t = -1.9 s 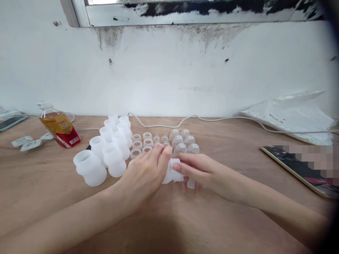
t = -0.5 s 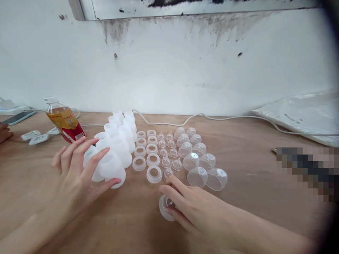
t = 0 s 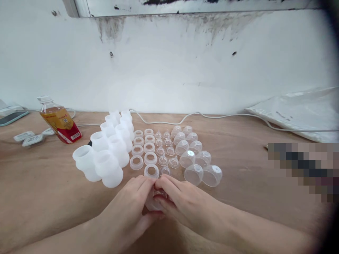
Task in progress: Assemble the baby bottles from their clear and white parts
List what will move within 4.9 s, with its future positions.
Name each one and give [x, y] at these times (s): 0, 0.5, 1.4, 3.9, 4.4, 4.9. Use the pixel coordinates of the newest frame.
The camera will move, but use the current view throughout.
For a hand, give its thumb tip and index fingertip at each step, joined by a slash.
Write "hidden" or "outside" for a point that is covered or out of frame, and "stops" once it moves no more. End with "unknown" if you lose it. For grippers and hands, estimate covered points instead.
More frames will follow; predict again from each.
translucent screw ring: [154, 201] hidden hidden [135, 171] stops
clear silicone nipple: [158, 195] hidden hidden [176, 174] stops
smartphone in yellowish case: [303, 167] [303, 167] [303, 167] [282, 147] [290, 159] [296, 162]
left hand: [157, 209]/[164, 197] [137, 178]/[139, 180] [128, 174]/[133, 182] [145, 197]/[161, 201] [147, 200]/[162, 205] [147, 229]/[167, 198]
right hand: [158, 197]/[157, 199] [179, 175]/[180, 175] [168, 170]/[171, 172] [274, 156]/[308, 143] [280, 152]/[324, 150] unknown

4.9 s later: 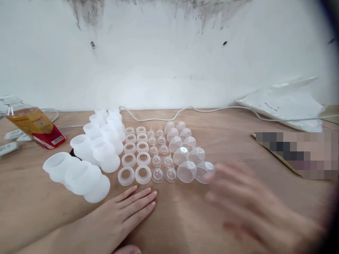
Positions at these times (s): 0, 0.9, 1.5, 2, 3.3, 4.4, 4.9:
left hand: [139, 243]/[160, 205] [139, 243]/[158, 203] [138, 239]/[155, 202] [100, 216]/[129, 206] [43, 176]/[8, 128] [68, 105]/[86, 109] [92, 111]/[109, 122]

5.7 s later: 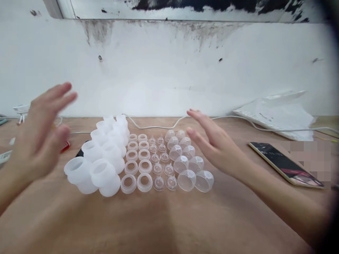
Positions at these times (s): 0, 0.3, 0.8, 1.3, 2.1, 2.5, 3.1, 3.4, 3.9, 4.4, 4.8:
translucent screw ring: [145, 182] [145, 182] [145, 182] [145, 182] [145, 182] [146, 182] [150, 198] [153, 195] [150, 187] [150, 189] [152, 193]
clear silicone nipple: [158, 183] [158, 183] [158, 183] [158, 183] [158, 183] [159, 182] [165, 185] [167, 185] [166, 181] [167, 180] [159, 189]
left hand: [76, 128]/[83, 100] [141, 234]/[159, 220] outside/[148, 215] outside/[148, 217] outside/[150, 222] [143, 193]/[151, 183] [146, 212]/[145, 204] [153, 209]/[157, 182] [151, 201]/[150, 175] [151, 204]/[151, 180] [154, 210]/[155, 185]
right hand: [186, 132]/[184, 114] [187, 184]/[179, 162] outside/[151, 215] outside/[151, 216] [171, 243]/[152, 220] [161, 191]/[159, 169] [171, 192]/[167, 182] [170, 190]/[165, 182] [166, 190]/[165, 177] [171, 189]/[162, 171] [170, 203]/[150, 194]

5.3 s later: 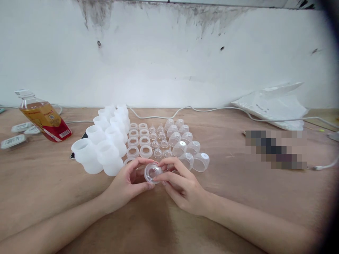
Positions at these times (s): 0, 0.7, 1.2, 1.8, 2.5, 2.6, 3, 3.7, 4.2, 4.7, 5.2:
translucent screw ring: [153, 174] [155, 173] [155, 175] [156, 177] [157, 181] [157, 175] [156, 177] [156, 181] [156, 185] [155, 183] [155, 179]
clear silicone nipple: [155, 172] [155, 171] [156, 175] [156, 176] [157, 179] [157, 173] [156, 168] [156, 171] [156, 175] [153, 173] [152, 172]
left hand: [155, 185]/[156, 166] [153, 182]/[157, 164] [153, 174]/[155, 171] [154, 173]/[154, 173] [154, 177]/[153, 181] [155, 175]/[154, 176] [149, 177]/[148, 177] [149, 181]/[149, 182] [146, 184]/[148, 186] [149, 181]/[146, 184] [154, 183]/[148, 187]
right hand: [167, 182]/[155, 182] [158, 171]/[154, 166] [158, 176]/[159, 172] [159, 175]/[160, 177] [161, 178]/[162, 181] [161, 174]/[159, 174] [164, 180]/[162, 175] [164, 183]/[161, 179] [163, 185]/[161, 182] [165, 184]/[158, 179] [165, 179]/[160, 179]

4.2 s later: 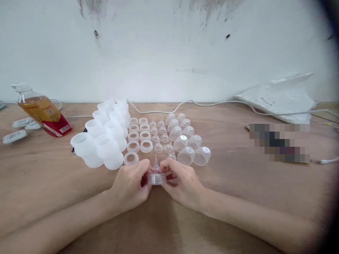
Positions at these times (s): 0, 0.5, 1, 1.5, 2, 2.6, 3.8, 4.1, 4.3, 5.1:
white baby bottle body: [110, 152] [110, 152] [110, 152] [110, 152] [110, 152] [110, 152] [110, 152] [110, 152] [108, 152] [147, 169]
translucent screw ring: [156, 179] [156, 176] [155, 173] [158, 176] [156, 168] [156, 170] [154, 163] [155, 160] [155, 164] [172, 153]
clear silicone nipple: [156, 168] [153, 166] [153, 166] [158, 169] [156, 162] [153, 163] [160, 162] [162, 158] [163, 161] [180, 151]
left hand: [147, 177]/[148, 179] [150, 175]/[146, 177] [155, 177]/[148, 180] [150, 174]/[153, 173] [149, 167]/[149, 168] [149, 172]/[149, 172] [145, 170]/[156, 166] [114, 153]/[108, 129] [113, 151]/[104, 134] [150, 180]/[148, 150]
right hand: [164, 178]/[162, 175] [166, 177]/[159, 172] [165, 172]/[161, 172] [163, 172]/[155, 172] [158, 172]/[157, 164] [160, 176]/[158, 166] [158, 169]/[153, 154] [161, 166]/[158, 155] [160, 170]/[156, 157] [181, 159]/[177, 146]

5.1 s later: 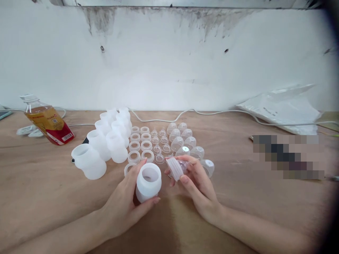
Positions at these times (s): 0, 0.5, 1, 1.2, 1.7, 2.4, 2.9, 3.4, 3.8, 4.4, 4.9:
white baby bottle body: [148, 183] [143, 178] [143, 175] [143, 175] [144, 203] [147, 192] [144, 184] [143, 186] [143, 189] [142, 188] [142, 185]
translucent screw ring: [174, 169] [175, 163] [175, 165] [174, 165] [169, 180] [170, 182] [169, 181] [168, 181] [167, 185] [167, 182] [166, 180]
clear silicone nipple: [183, 167] [182, 162] [182, 163] [181, 163] [177, 176] [181, 179] [181, 179] [179, 178] [178, 182] [178, 181] [177, 178]
left hand: [151, 195]/[149, 163] [149, 188]/[144, 162] [148, 186]/[142, 161] [148, 185]/[141, 160] [155, 204]/[157, 190] [152, 201]/[155, 179] [155, 197]/[152, 178] [148, 189]/[150, 173] [153, 203]/[151, 162] [155, 204]/[153, 167] [147, 190]/[149, 177]
right hand: [183, 175]/[179, 160] [184, 167]/[180, 156] [183, 167]/[179, 156] [183, 168]/[179, 157] [177, 188]/[171, 173] [171, 194]/[164, 169] [169, 192]/[164, 169] [170, 190]/[164, 168] [168, 197]/[162, 172] [168, 195]/[163, 171] [164, 190]/[162, 172]

